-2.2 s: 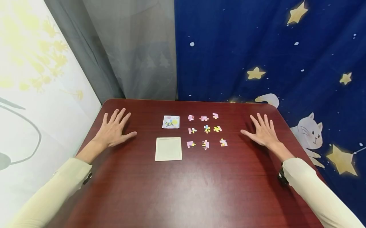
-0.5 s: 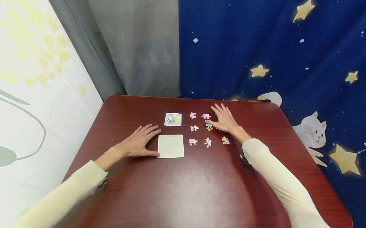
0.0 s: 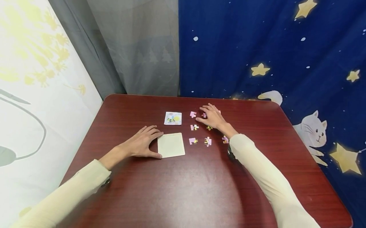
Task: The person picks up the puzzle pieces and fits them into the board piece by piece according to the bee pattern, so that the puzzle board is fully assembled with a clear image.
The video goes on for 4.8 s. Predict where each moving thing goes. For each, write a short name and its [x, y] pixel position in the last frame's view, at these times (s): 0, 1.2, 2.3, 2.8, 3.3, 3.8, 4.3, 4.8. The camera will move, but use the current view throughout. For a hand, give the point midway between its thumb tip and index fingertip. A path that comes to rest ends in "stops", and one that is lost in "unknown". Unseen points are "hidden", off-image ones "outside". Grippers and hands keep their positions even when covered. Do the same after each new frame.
pink corner puzzle piece: [193, 115] [191, 115] [187, 122] [177, 130] [169, 137] [167, 138] stops
right hand: [195, 113] [188, 116] [183, 123] [174, 130] [164, 138] stops

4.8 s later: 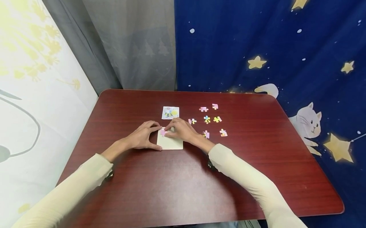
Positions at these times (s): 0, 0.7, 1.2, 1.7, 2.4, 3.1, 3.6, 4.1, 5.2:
pink edge puzzle piece: [204, 109] [204, 109] [204, 109] [204, 109] [204, 109] [204, 109] [203, 109] [201, 110] [190, 117]
right hand: [161, 133] [161, 132] [163, 132] [175, 124] [195, 111] [201, 108] [200, 110] [199, 110] [187, 118]

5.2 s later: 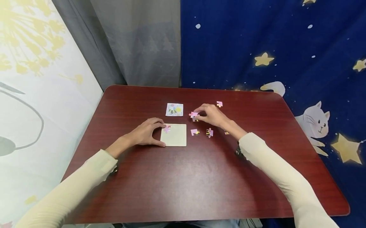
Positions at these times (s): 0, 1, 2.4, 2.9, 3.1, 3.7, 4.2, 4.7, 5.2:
pink edge puzzle piece: [194, 115] [174, 127] stops
right hand: [191, 115] [172, 129] [170, 130] [170, 129] [170, 129] [181, 121] [196, 112] [209, 104] [216, 103]

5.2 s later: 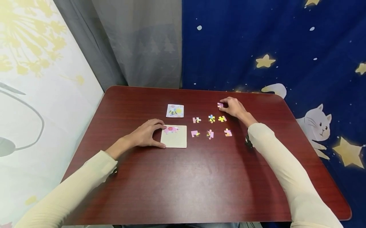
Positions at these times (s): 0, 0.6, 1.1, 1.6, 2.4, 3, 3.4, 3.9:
pink corner puzzle piece with yellow tab: [220, 105] [219, 106] [217, 107] [212, 109] [200, 115] [189, 124] [184, 129] [181, 130]
right hand: [217, 104] [217, 106] [215, 107] [210, 109] [197, 115] [186, 125] [181, 130] [178, 131]

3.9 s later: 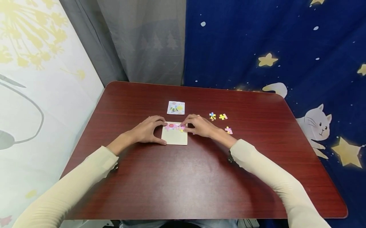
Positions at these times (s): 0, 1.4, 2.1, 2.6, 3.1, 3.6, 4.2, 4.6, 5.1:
pink, white and black edge puzzle piece: [198, 117] [198, 117] [198, 117] [198, 117] [197, 118] [192, 120] [182, 123] [176, 127] [171, 129]
right hand: [179, 129] [178, 128] [186, 122] [193, 117] [194, 117] [188, 120] [179, 124] [173, 127] [167, 131]

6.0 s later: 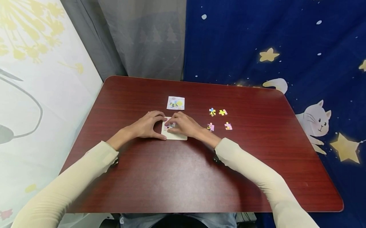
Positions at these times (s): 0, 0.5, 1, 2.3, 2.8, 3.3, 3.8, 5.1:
right hand: [163, 128] [163, 128] [164, 128] [179, 122] [191, 116] [203, 112] [209, 112] [204, 113]

